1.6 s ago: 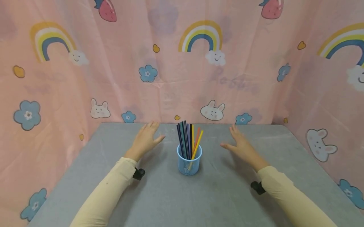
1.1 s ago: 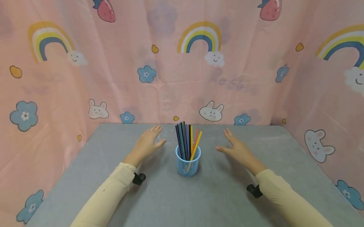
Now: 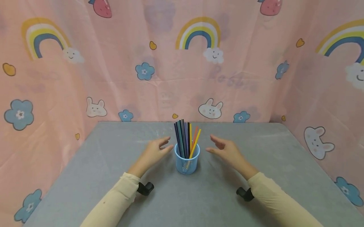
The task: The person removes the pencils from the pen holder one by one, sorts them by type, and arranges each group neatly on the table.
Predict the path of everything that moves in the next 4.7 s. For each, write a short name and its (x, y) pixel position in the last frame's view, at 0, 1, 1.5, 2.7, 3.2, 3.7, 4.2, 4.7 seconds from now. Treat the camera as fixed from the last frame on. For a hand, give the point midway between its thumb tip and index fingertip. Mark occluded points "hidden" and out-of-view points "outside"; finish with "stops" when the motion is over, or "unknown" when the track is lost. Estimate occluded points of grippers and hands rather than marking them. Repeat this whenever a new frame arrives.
yellow pencil with blue eraser: (193, 148) (193, 148) (193, 148) (193, 148) (196, 145) (198, 141) (201, 136) (206, 133)
right hand: (212, 142) (205, 141) (204, 138) (202, 135) (205, 131) (208, 125) (211, 119) (216, 116)

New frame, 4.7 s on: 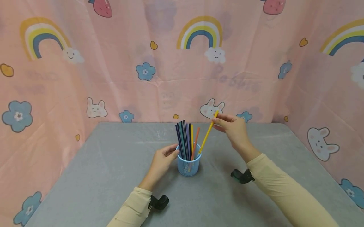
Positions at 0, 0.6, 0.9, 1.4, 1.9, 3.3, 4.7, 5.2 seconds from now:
yellow pencil with blue eraser: (208, 134) (213, 131) (216, 134) (216, 144) (215, 151) (212, 159) (210, 162) (210, 163)
right hand: (218, 117) (223, 113) (224, 117) (221, 126) (218, 131) (214, 140) (212, 146) (212, 148)

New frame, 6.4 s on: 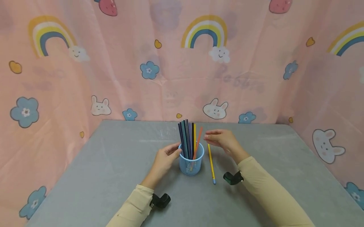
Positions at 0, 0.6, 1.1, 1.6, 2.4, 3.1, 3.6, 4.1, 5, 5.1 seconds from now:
orange pencil with yellow eraser: (197, 148) (197, 148) (197, 148) (197, 148) (198, 144) (201, 141) (201, 140) (202, 135) (215, 127) (217, 129)
right hand: (211, 134) (207, 134) (204, 133) (204, 132) (206, 129) (207, 126) (207, 124) (209, 118) (223, 109) (225, 111)

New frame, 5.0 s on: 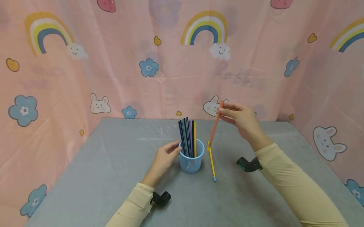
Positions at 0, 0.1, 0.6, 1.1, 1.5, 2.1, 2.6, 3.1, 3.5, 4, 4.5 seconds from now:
orange pencil with yellow eraser: (216, 125) (218, 128) (222, 139) (222, 148) (222, 154) (220, 158) (220, 159) stops
right hand: (224, 107) (225, 109) (226, 119) (225, 129) (224, 135) (222, 141) (221, 142) (221, 144) (221, 145) (218, 132) (209, 129)

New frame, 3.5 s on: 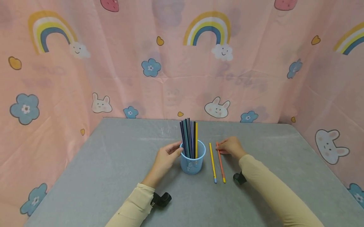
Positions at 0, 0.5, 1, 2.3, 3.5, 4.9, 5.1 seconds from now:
yellow pencil with blue eraser: (196, 143) (196, 143) (196, 143) (197, 143) (200, 136) (222, 131) (225, 134)
right hand: (222, 147) (219, 133) (210, 130) (201, 131) (206, 121) (228, 115) (230, 118)

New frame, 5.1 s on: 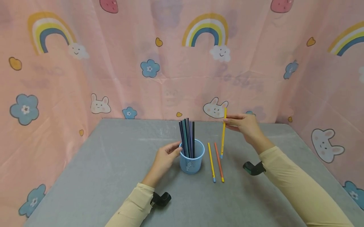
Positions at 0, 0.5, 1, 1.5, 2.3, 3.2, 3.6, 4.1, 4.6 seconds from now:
yellow pencil with blue eraser: (224, 134) (226, 142) (227, 150) (227, 155) (227, 158) (227, 161) stops
right hand: (228, 118) (229, 126) (229, 134) (230, 139) (228, 143) (228, 147) (227, 146) (218, 134) (210, 131)

